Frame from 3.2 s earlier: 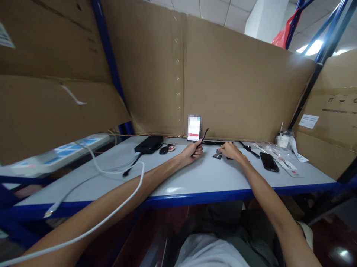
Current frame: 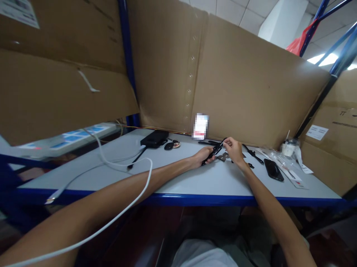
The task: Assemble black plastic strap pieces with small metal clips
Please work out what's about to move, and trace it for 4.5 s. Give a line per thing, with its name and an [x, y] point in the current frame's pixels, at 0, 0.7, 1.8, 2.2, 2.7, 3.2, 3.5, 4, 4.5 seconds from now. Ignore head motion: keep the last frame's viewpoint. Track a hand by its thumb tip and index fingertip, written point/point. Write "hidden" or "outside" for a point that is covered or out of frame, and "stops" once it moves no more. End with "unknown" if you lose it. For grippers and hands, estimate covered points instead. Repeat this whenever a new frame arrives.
small square metal clip: [221, 159] [221, 159] [227, 151] [224, 149] [218, 148] [217, 146] [218, 147] stops
right hand: [224, 143]/[223, 143] [230, 152]/[228, 152] [223, 146]/[227, 149] [219, 150]/[225, 152] [219, 151]/[222, 152] [219, 150]/[222, 153] [219, 150]/[222, 153] [223, 148]/[223, 152] [224, 155]/[226, 154]

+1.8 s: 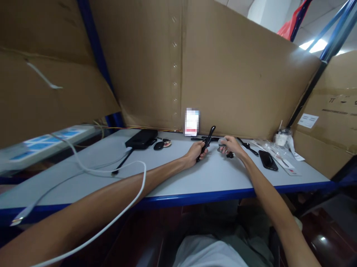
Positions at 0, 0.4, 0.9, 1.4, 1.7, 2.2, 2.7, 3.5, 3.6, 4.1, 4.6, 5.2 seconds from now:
black plastic strap: [206, 142] [210, 141] [212, 143] [212, 142] [213, 143] [215, 142] [214, 144] [210, 144] [211, 144] [213, 145] stops
small square metal clip: [222, 146] [219, 144] [212, 144] [211, 142] [211, 143] [212, 143] [212, 144] [210, 142] [210, 142] [212, 144] hidden hidden
small black plastic piece: hidden hidden hidden hidden hidden hidden hidden [230, 152] [230, 152] [229, 147] [213, 145] [212, 145]
left hand: [206, 144]/[208, 146] [209, 142]/[208, 145] [214, 145]/[210, 149] [213, 145]/[211, 149] [214, 144]/[211, 148] [213, 145]/[210, 148] [213, 146]/[210, 149] [211, 145]/[207, 148] [211, 145]/[207, 148] stops
right hand: [217, 141]/[222, 143] [213, 145]/[219, 147] [214, 147]/[217, 147] [213, 145]/[217, 149] [213, 145]/[216, 148] [218, 143]/[218, 147] [219, 150]/[221, 149] [232, 149]/[230, 147] [232, 153]/[228, 150] [227, 148]/[231, 149] [212, 143]/[218, 146] [211, 142]/[216, 148]

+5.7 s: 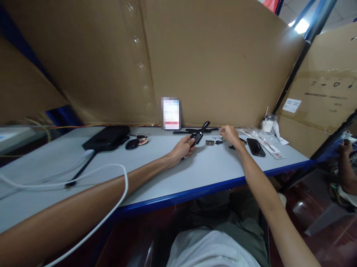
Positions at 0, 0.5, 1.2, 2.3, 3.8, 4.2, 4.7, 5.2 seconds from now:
black plastic strap: [198, 137] [200, 140] [198, 141] [195, 145] [196, 147] stops
left hand: [197, 140]/[195, 142] [199, 142]/[197, 144] [199, 142]/[197, 144] [199, 144]/[197, 146] [197, 148]/[194, 147] stops
right hand: [222, 134]/[220, 134] [221, 132]/[219, 133] [198, 133]/[199, 135] unknown

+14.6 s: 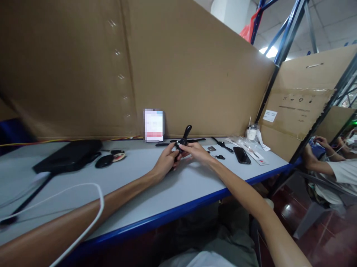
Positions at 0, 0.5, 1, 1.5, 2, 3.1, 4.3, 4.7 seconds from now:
black plastic strap: [182, 143] [210, 136] [220, 145] stops
black plastic strap: [173, 143] [173, 143] [173, 143] [173, 143] [179, 143] [179, 149] [178, 151] [181, 149]
small black plastic piece: [182, 142] [210, 134] hidden hidden hidden hidden hidden hidden
left hand: [183, 151]/[183, 147] [186, 154]/[190, 152] [184, 163]/[190, 161] [182, 159]/[188, 158] [170, 147]/[175, 146] [187, 149]/[185, 156] [178, 150]/[183, 152] [183, 146]/[184, 152]
right hand: [176, 145]/[179, 153] [207, 137]/[207, 137] [220, 147]/[222, 147] [202, 145]/[200, 145] [190, 143]/[188, 144] [182, 160]/[181, 159] [205, 149]/[204, 147] [198, 157]/[199, 152]

